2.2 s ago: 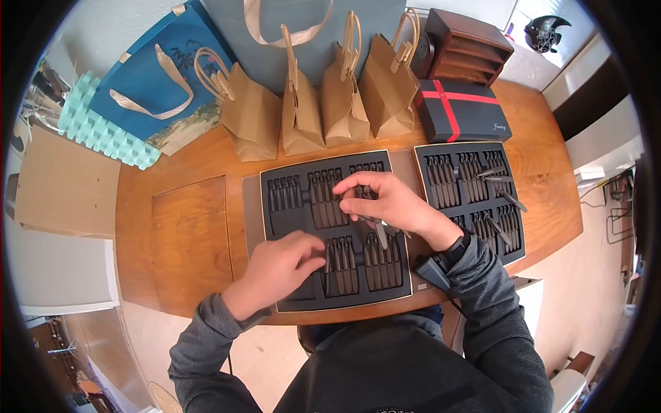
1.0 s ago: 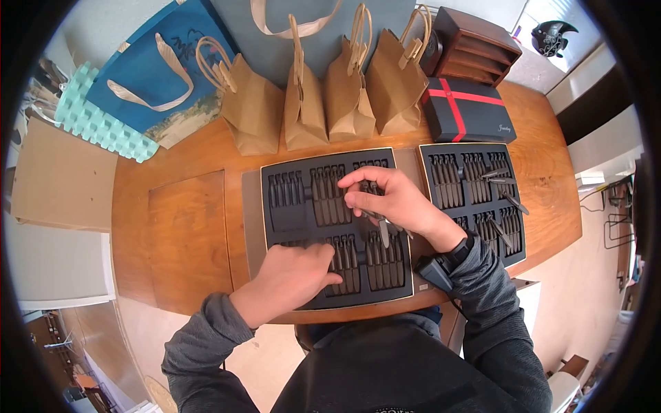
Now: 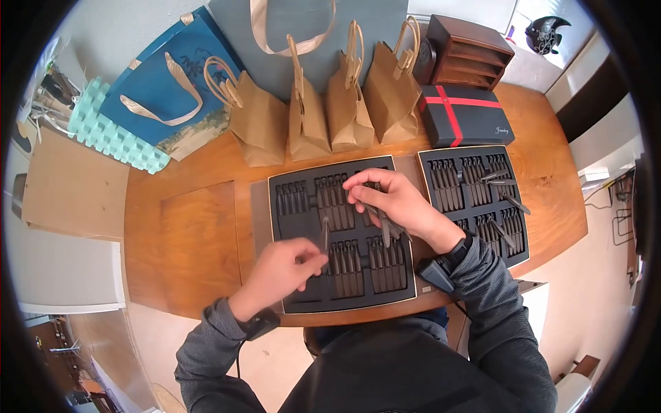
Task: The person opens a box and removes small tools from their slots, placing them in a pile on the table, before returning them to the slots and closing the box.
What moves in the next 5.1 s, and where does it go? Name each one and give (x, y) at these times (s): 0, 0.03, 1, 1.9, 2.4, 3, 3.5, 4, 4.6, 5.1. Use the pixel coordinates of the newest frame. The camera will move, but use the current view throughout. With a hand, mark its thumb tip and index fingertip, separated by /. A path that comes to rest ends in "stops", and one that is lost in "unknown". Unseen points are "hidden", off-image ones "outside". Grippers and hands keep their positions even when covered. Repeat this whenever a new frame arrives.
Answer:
bunch of slim dark metal tools: (384, 223) (384, 223) (383, 224) (383, 224) (383, 225) (383, 225) (383, 226) (381, 223) (308, 206) (276, 198)
slim dark metal tool: (325, 241) (325, 244) (332, 269) (332, 269) hidden hidden hidden (329, 273) stops
left hand: (325, 260)/(321, 263) (323, 265)/(319, 268) (330, 278)/(325, 245) (331, 276)/(322, 251) (336, 284)/(332, 259) (333, 282)/(341, 267) (339, 277)/(338, 267) (304, 191)/(313, 191) (300, 190)/(322, 189) (281, 187)/(293, 193)

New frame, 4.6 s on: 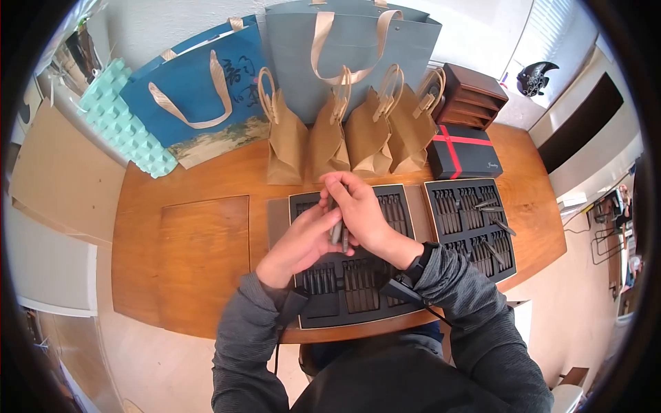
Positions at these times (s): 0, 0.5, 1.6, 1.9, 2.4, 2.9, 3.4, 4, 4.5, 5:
bunch of slim dark metal tools: (338, 223) (309, 213) (322, 214) (325, 218) (311, 209) (285, 195) (287, 195) (288, 195) (287, 196) (301, 200)
slim dark metal tool: hidden hidden hidden hidden (341, 221) (326, 221) (318, 226) (323, 221) (324, 229) (325, 230)
left hand: (335, 207)/(351, 208) (317, 202)/(324, 210) (330, 213)/(336, 213) (334, 218)/(340, 217) (323, 211)/(325, 204) (299, 195)/(300, 190) unknown
right hand: (329, 181)/(321, 183) (358, 225)/(352, 212) (380, 298)/(360, 279) (376, 259)/(366, 243) (361, 207)/(355, 208) (330, 202)/(332, 201) (335, 247)/(322, 235) (343, 255)/(330, 242) (338, 246)/(329, 228) (334, 216)/(331, 204)

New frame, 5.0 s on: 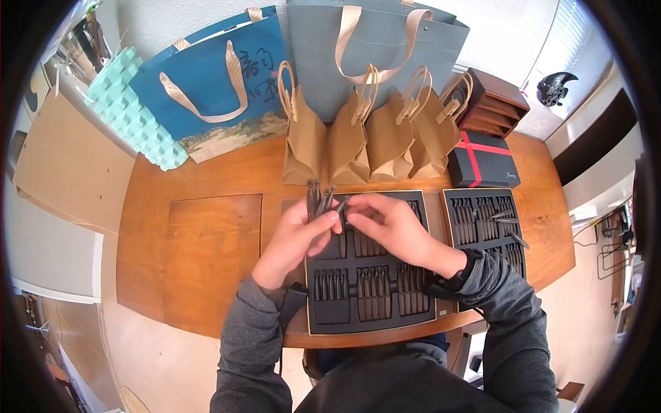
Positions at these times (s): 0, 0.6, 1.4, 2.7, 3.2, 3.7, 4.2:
bunch of slim dark metal tools: (318, 203) (296, 194) (300, 196) (300, 195) (315, 202) (314, 202) (292, 194)
slim dark metal tool: (337, 211) (331, 202) (335, 233) stops
left hand: (333, 212)/(336, 206) (312, 194)/(313, 195) (316, 197)/(316, 196) (316, 198)/(316, 197) (330, 210)/(332, 206) (328, 205)/(332, 208) (309, 193)/(309, 202)
right hand: (352, 222)/(349, 209) (354, 192)/(354, 196) (349, 214)/(343, 207) (359, 251)/(341, 233) (359, 216)/(349, 204) (356, 188)/(349, 188) (351, 181)/(347, 181)

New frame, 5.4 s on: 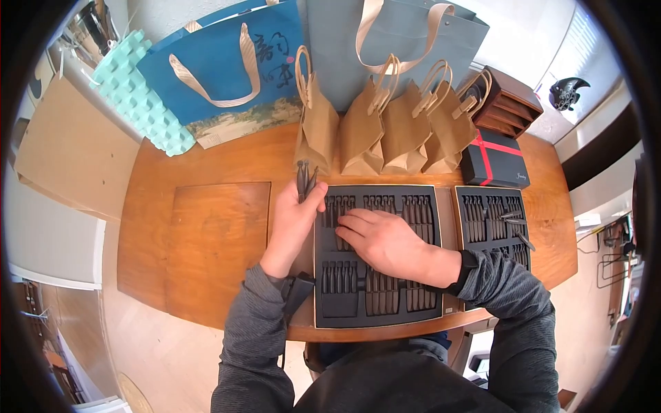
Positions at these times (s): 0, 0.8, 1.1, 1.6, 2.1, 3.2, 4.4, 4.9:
bunch of slim dark metal tools: (306, 183) (308, 184) (308, 184) (326, 193) (313, 185) (302, 181) stops
slim dark metal tool: hidden hidden hidden hidden hidden (344, 209) (337, 225) (332, 226)
left hand: (323, 184)/(322, 189) (327, 185)/(326, 190) (326, 186)/(325, 190) (343, 200)/(342, 201) (331, 192)/(331, 194) (314, 177)/(321, 187) stops
right hand: (360, 247)/(347, 232) (360, 245)/(346, 228) (360, 244)/(349, 225) (369, 216)/(359, 201) (368, 240)/(354, 224) (354, 185)/(354, 189) (357, 240)/(338, 221) (352, 239)/(335, 222)

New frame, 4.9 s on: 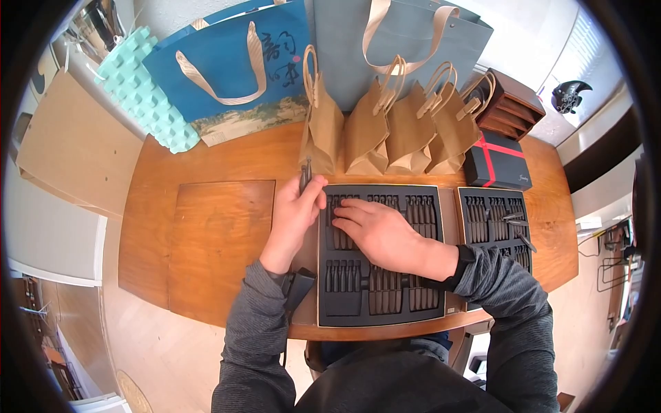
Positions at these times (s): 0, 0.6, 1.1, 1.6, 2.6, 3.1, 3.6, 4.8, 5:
bunch of slim dark metal tools: (306, 180) (331, 196) (301, 180) (302, 180) (303, 180) stops
slim dark metal tool: hidden (336, 191) (339, 217) (331, 223) stops
left hand: (319, 178)/(324, 184) (341, 198)/(353, 196) (311, 171)/(320, 183) (314, 173)/(322, 183) (314, 174)/(323, 184) (316, 175)/(324, 185) stops
right hand: (357, 238)/(339, 221) (354, 184)/(353, 176) (341, 195)/(341, 197) (343, 226)/(339, 214) (355, 237)/(342, 223) (391, 237)/(376, 222) (376, 245)/(356, 225) (355, 241)/(340, 220) (363, 237)/(342, 218)

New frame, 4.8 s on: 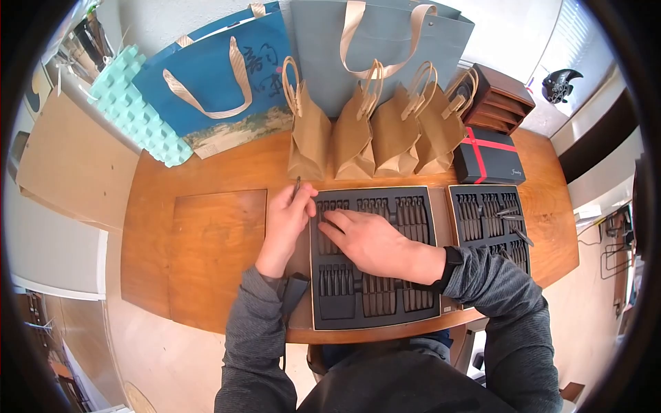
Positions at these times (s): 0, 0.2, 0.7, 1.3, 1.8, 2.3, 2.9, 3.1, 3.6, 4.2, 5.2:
bunch of slim dark metal tools: (296, 189) (295, 190) (295, 192) (294, 194) (294, 193) (295, 193) (300, 194) (302, 196) (317, 195) (350, 200) (351, 219)
small bunch of slim dark metal tools: (509, 215) (509, 215) (509, 215) (509, 215) (506, 212) (517, 230) (503, 251) (506, 250) (501, 237) (460, 234) (402, 197)
left hand: (307, 183)/(315, 194) (307, 183)/(315, 195) (308, 185)/(315, 195) (305, 185)/(312, 195) (303, 186)/(310, 195) (305, 186)/(311, 196) (310, 190)/(316, 198) (312, 192)/(318, 199) (326, 195)/(332, 200) (361, 204)/(368, 200) (374, 229)/(375, 224)
right hand: (346, 246)/(330, 226) (353, 241)/(331, 224) (460, 212)/(451, 202) (522, 229)/(521, 210) (517, 219)/(514, 210) (523, 239)/(524, 231) (506, 259)/(513, 250) (508, 259)/(515, 252) (498, 249)/(507, 246) (458, 227)/(459, 238) (389, 204)/(383, 210)

